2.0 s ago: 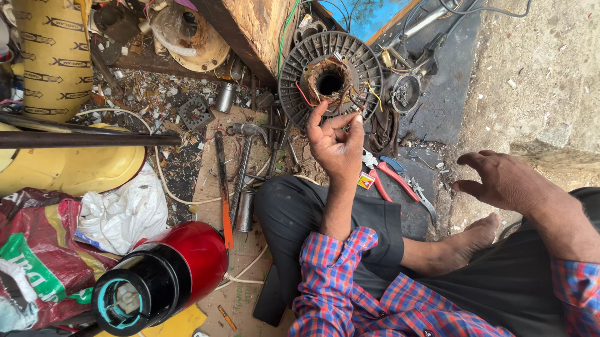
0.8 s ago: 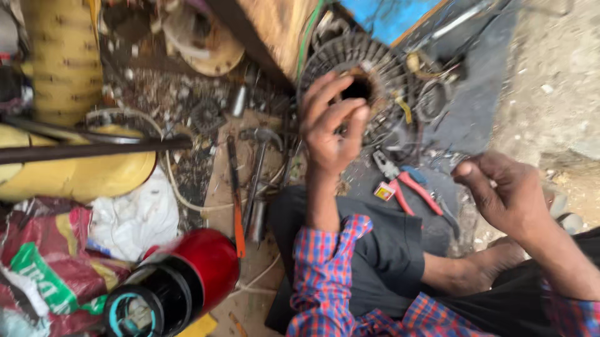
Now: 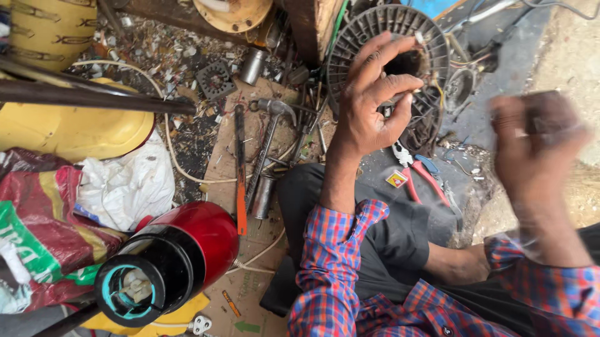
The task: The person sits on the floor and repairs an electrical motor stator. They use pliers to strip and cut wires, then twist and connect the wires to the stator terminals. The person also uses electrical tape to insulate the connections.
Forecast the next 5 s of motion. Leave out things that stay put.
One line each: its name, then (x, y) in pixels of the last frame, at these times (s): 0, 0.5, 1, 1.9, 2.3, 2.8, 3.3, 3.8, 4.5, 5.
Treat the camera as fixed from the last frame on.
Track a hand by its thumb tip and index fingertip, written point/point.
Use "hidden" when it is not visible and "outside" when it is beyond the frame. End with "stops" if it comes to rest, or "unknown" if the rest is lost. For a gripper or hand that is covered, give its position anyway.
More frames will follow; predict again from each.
red-handled pliers: (412, 171) (412, 171) (412, 171) (412, 171) (406, 171) (407, 180) (435, 180) (445, 148) (445, 120) (441, 116)
thin stator lead wire: (411, 91) (425, 93) (394, 92) (383, 95) (383, 95) (383, 95) hidden hidden hidden hidden
left hand: (407, 94)/(418, 84) (428, 100)/(431, 96) (388, 93)/(391, 81) (400, 183)/(399, 161) (413, 185)/(405, 165) (418, 164)/(415, 156) (423, 107)/(450, 98) (452, 79)/(447, 74) (446, 81)/(441, 79) (463, 113)/(447, 81)
right hand: (507, 104)/(511, 112) (468, 94)/(470, 107) (473, 109)/(484, 115) (425, 224)/(438, 208) (422, 209)/(435, 193) (417, 210)/(427, 193) (443, 229)/(433, 209) (445, 191)/(442, 162) (438, 153)/(441, 133) (436, 146)/(443, 146)

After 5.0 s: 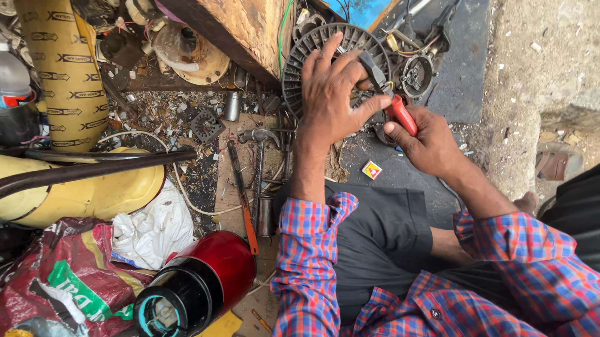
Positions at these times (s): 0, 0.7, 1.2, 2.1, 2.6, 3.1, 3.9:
red-handled pliers: (394, 102) (385, 114) (386, 112) (387, 130) (445, 122) (405, 172) (405, 172)
thin stator lead wire: hidden hidden hidden (370, 99) (368, 100) (368, 99) (365, 85)
left hand: (388, 98)/(366, 75) (382, 103)/(361, 92) (374, 91)/(369, 91) (388, 105)/(363, 101) (378, 100)/(367, 106) (374, 98)/(370, 99) (374, 90)/(375, 88)
right hand: (388, 130)/(399, 128) (380, 137)/(376, 134) (384, 148)/(383, 139) (397, 138)/(382, 146) (431, 142)/(432, 150) (389, 128)/(401, 101) (385, 82)/(386, 85)

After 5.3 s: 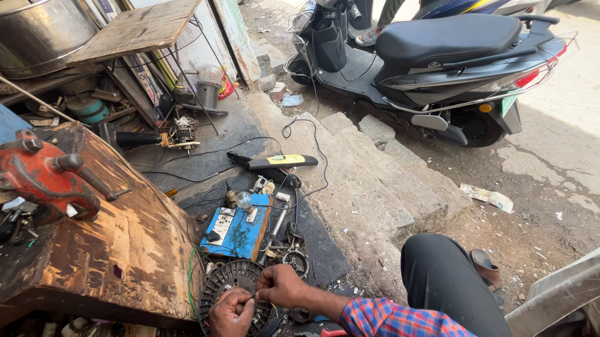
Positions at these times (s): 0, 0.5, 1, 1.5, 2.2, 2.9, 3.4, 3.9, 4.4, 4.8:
left hand: (253, 296)/(251, 295) (251, 299)/(248, 301) (253, 300)/(251, 297) (252, 298)/(249, 291) (251, 298)/(246, 295) (246, 296)/(244, 290) (248, 296)/(242, 296) (243, 300)/(238, 300) (246, 297)/(240, 295) (246, 300)/(241, 296)
right hand: (255, 297)/(258, 292) (250, 294)/(252, 288) (251, 294)/(253, 293) (250, 289)/(253, 289) (263, 288)/(265, 290) (256, 295)/(259, 295) (255, 285)/(262, 292) (255, 287)/(255, 291) (257, 291)/(257, 295) (261, 286)/(259, 290)

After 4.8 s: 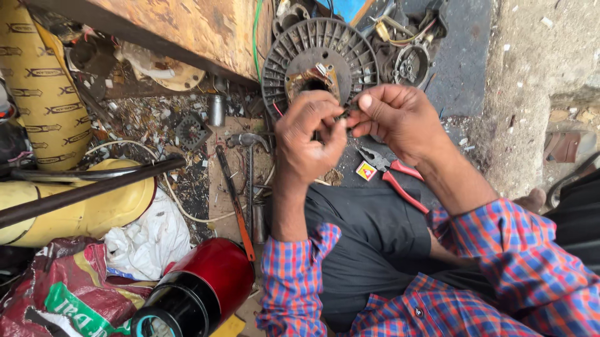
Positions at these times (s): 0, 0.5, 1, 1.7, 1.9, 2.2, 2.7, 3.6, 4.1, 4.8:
left hand: (343, 122)/(339, 115) (330, 113)/(326, 111) (346, 114)/(341, 110) (348, 118)/(346, 114) (341, 117)/(340, 110) (343, 121)/(342, 117) (345, 118)/(344, 114) (341, 109)/(339, 105) stops
right hand: (366, 101)/(359, 105) (367, 96)/(362, 106) (354, 101)/(349, 113) (356, 93)/(348, 105) (362, 100)/(350, 110) (364, 102)/(355, 110) (358, 110)/(358, 101) (360, 112)/(358, 109) (370, 101)/(366, 101) (364, 97)/(356, 99)

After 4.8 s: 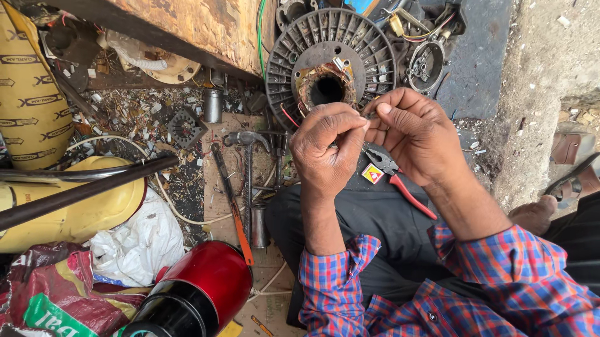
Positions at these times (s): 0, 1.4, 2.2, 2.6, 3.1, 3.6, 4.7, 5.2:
left hand: (364, 119)/(359, 119) (359, 116)/(359, 112) (363, 116)/(363, 110) (358, 119)/(360, 114) (359, 116)/(359, 112) (359, 119)/(360, 113) (352, 120)/(352, 117) (349, 121)/(349, 119)
right hand: (387, 105)/(379, 107) (389, 97)/(381, 106) (378, 114)/(387, 93) (383, 120)/(386, 108) (378, 119)/(378, 113) (384, 101)/(378, 105) (375, 111)/(372, 120) (377, 110)/(372, 103)

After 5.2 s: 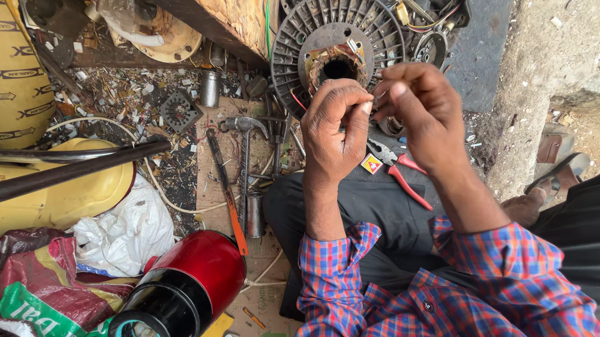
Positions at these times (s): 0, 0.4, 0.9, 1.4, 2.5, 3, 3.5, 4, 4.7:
thin stator lead wire: (374, 98) (374, 99) (374, 102) (373, 99) (369, 98) (370, 104) (362, 108) (363, 116) (369, 112)
left hand: (365, 99)/(366, 96) (365, 99)/(366, 96) (365, 102)/(368, 98) (366, 99)/(365, 96) (359, 97)/(360, 96) (362, 103)/(361, 100) (351, 109)/(351, 105) (342, 112)/(344, 103) (356, 123)/(355, 117)
right hand: (393, 89)/(387, 83) (379, 105)/(397, 86) (389, 95)/(380, 97) (381, 90)/(381, 98) (414, 70)/(422, 80) (377, 106)/(377, 101) (377, 109)/(374, 109) (383, 115)/(390, 105) (385, 119)/(385, 109)

